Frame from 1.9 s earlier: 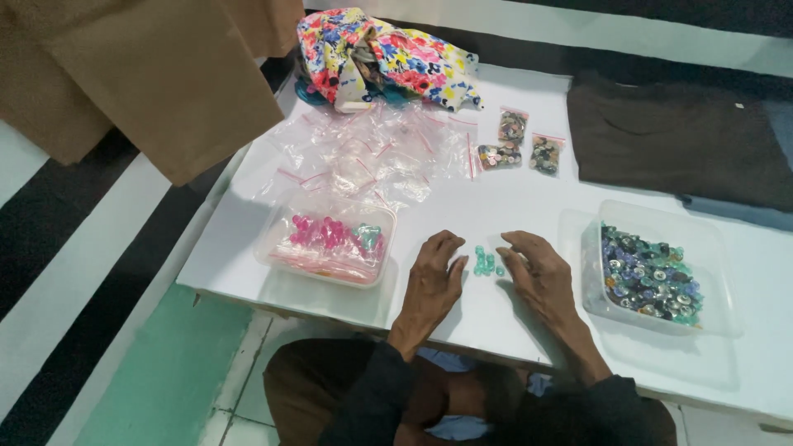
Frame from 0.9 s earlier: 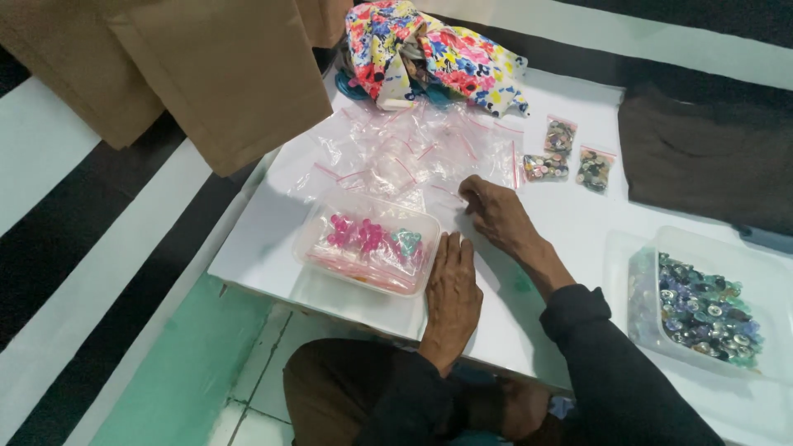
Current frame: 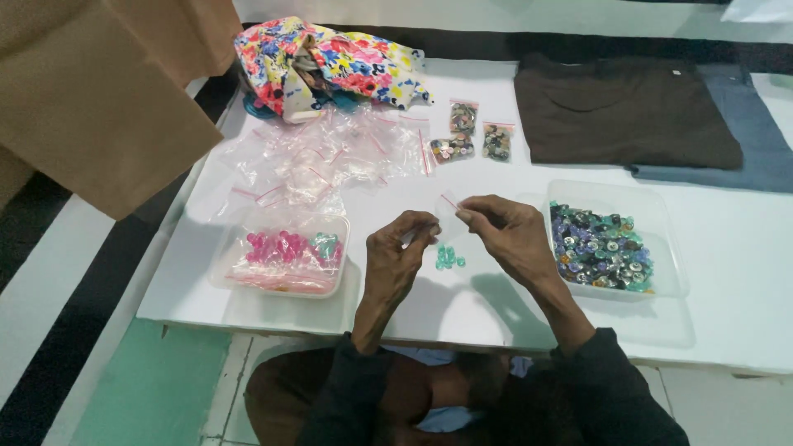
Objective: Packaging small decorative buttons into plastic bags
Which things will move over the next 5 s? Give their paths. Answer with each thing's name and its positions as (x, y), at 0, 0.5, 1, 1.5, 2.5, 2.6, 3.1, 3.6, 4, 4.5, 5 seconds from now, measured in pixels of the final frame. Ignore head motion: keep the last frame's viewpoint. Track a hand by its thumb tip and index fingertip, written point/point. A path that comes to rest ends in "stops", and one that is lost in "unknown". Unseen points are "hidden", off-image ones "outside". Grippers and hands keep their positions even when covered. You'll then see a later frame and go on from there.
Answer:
small clear zip bag: (440, 221) (462, 218) (462, 207) (472, 207) (481, 203) (481, 218) (459, 229) (428, 253) (428, 259) (430, 258) (410, 248)
left hand: (435, 228)/(436, 223) (444, 214)/(441, 197) (493, 218)/(474, 205) (455, 214)/(460, 213) (478, 224)/(479, 216) (474, 217)/(470, 209) (461, 211)/(455, 208) (423, 240)/(420, 244) (417, 251)/(421, 246) (426, 253)/(426, 240) (401, 239)/(402, 233)
right hand: (461, 212)/(460, 206) (483, 227)/(480, 212) (478, 215)/(477, 214) (467, 225)/(465, 221) (493, 221)/(483, 214) (494, 219)/(483, 214) (489, 227)/(478, 193) (462, 264)/(451, 255) (466, 260)/(462, 250) (447, 242)/(438, 228) (464, 283)/(460, 266)

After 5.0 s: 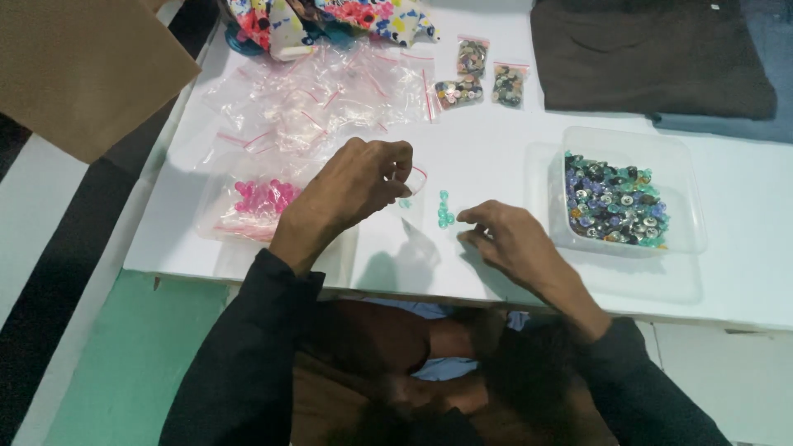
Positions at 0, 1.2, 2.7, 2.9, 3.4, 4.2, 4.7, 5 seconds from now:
small clear zip bag: (409, 197) (412, 204) (417, 198) (415, 201) (400, 199) (407, 200) (425, 193) (428, 202)
bunch of teal buttons: (445, 213) (440, 214) (418, 217) (416, 218) (398, 216) (406, 216) (419, 211) (424, 217)
left hand: (400, 187)/(401, 180) (400, 198)/(405, 186) (410, 194)/(416, 161) (406, 191)/(411, 163) (390, 189)/(394, 163) (402, 191)/(404, 165) (414, 192)/(418, 162) (428, 195)/(419, 179)
right hand: (466, 236)/(462, 218) (447, 217)/(447, 208) (443, 184)/(437, 170) (430, 182)/(415, 168) (442, 228)/(430, 222) (422, 189)/(407, 177) (427, 197)/(436, 154) (449, 202)/(436, 148)

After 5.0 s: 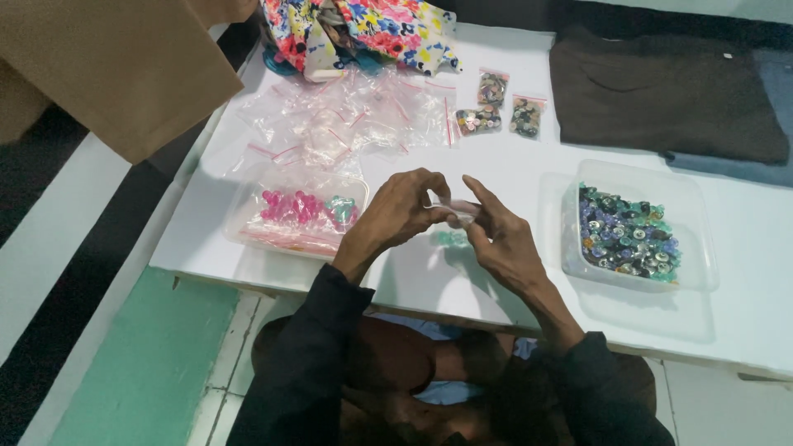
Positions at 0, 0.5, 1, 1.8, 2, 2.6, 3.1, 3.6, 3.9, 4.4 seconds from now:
small clear zip bag: (454, 224) (459, 232) (453, 238) (406, 208) (344, 199) (298, 214) (311, 231) (310, 230) (311, 227) (303, 217)
bunch of teal buttons: (450, 238) (459, 250) (454, 255) (430, 205) (372, 187) (295, 196) (297, 198) (299, 200) (300, 201) (311, 200)
left hand: (454, 218)/(446, 202) (453, 216)/(450, 212) (447, 210)/(448, 212) (375, 196)/(362, 181) (313, 205)/(303, 202) (286, 227)/(281, 233) (293, 240)/(293, 243) (297, 239)/(297, 240) (304, 244)/(303, 236) (433, 224)/(440, 209)
right hand: (473, 225)/(465, 174) (461, 226)/(467, 195) (455, 235)/(452, 202) (430, 200)/(435, 183) (363, 184)/(369, 169) (305, 203)/(287, 189) (311, 234)/(291, 206) (312, 235)/(293, 199) (318, 226)/(301, 203) (497, 175)/(496, 157)

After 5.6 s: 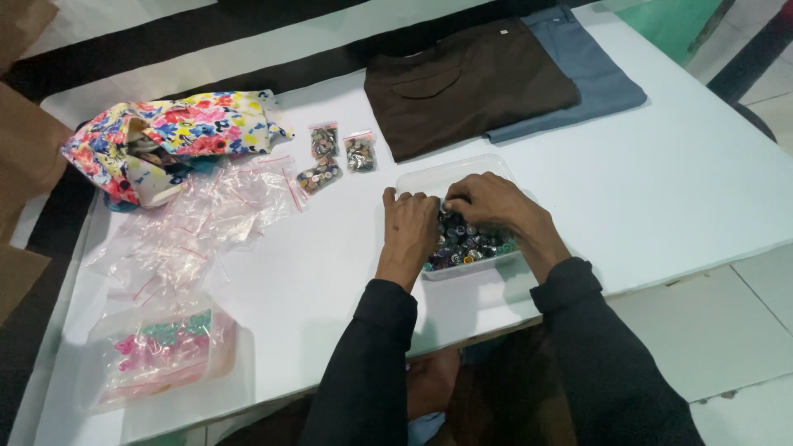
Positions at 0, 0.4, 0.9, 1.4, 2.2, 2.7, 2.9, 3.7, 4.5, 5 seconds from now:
left hand: (427, 219)/(432, 216) (425, 224)/(432, 204) (428, 223)/(432, 201) (430, 222)/(431, 193) (431, 223)/(430, 190) (435, 227)/(434, 194) (435, 228)/(436, 195) (427, 226)/(434, 179) stops
right hand: (447, 205)/(442, 200) (457, 204)/(454, 204) (450, 209)/(450, 204) (447, 204)/(456, 218) (445, 216)/(453, 223) (465, 223)/(461, 216) (475, 216)/(475, 211) (466, 217)/(461, 209) (453, 238)/(446, 228) (459, 233)/(450, 228)

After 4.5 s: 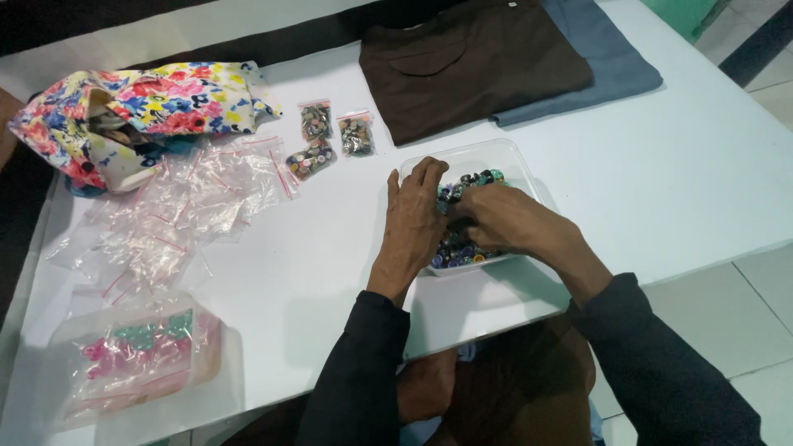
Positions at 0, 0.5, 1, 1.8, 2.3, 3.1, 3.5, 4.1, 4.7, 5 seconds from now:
left hand: (440, 214)/(447, 166) (441, 205)/(444, 161) (439, 200)/(447, 162) (440, 192)/(443, 167) (382, 205)/(382, 189) (325, 274)/(323, 258) (329, 275)/(325, 257) (328, 275)/(331, 258) (327, 281)/(332, 256) (316, 285)/(321, 252)
right hand: (464, 229)/(456, 218) (472, 224)/(460, 218) (481, 200)/(467, 193) (466, 201)/(457, 201) (387, 197)/(376, 188) (328, 269)/(326, 251) (337, 272)/(337, 247) (344, 271)/(335, 255) (345, 269)/(336, 251) (342, 275)/(336, 242)

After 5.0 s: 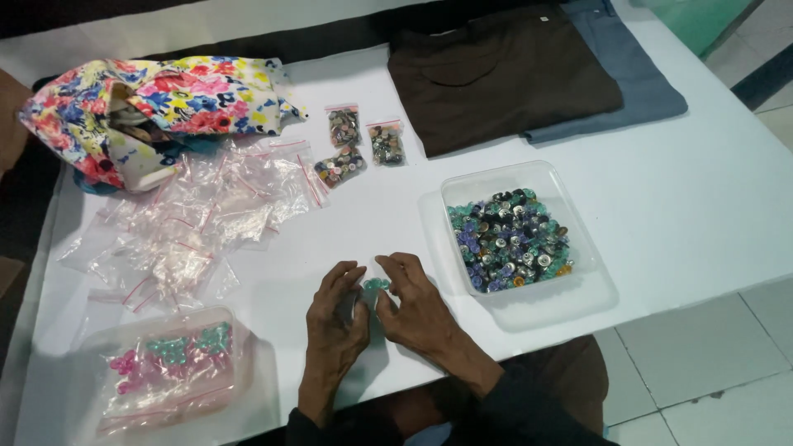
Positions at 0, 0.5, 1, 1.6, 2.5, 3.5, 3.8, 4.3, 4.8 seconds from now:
few teal and purple buttons: hidden hidden hidden hidden hidden (494, 229) (495, 234) (386, 304) (376, 305)
left hand: (357, 303)/(363, 270) (452, 283)/(459, 266) (470, 252)/(486, 228) (476, 248)/(484, 242) (471, 249)/(480, 231) (485, 239)/(486, 225) (486, 233)/(486, 226) (377, 309)/(367, 299) (372, 312)/(366, 301)
right hand: (381, 292)/(377, 259) (493, 239)/(491, 236) (530, 228)/(520, 223) (506, 203)/(503, 202) (491, 215)/(490, 208) (495, 233)/(486, 232) (496, 239)/(483, 232) (402, 311)/(396, 297) (387, 310)/(387, 291)

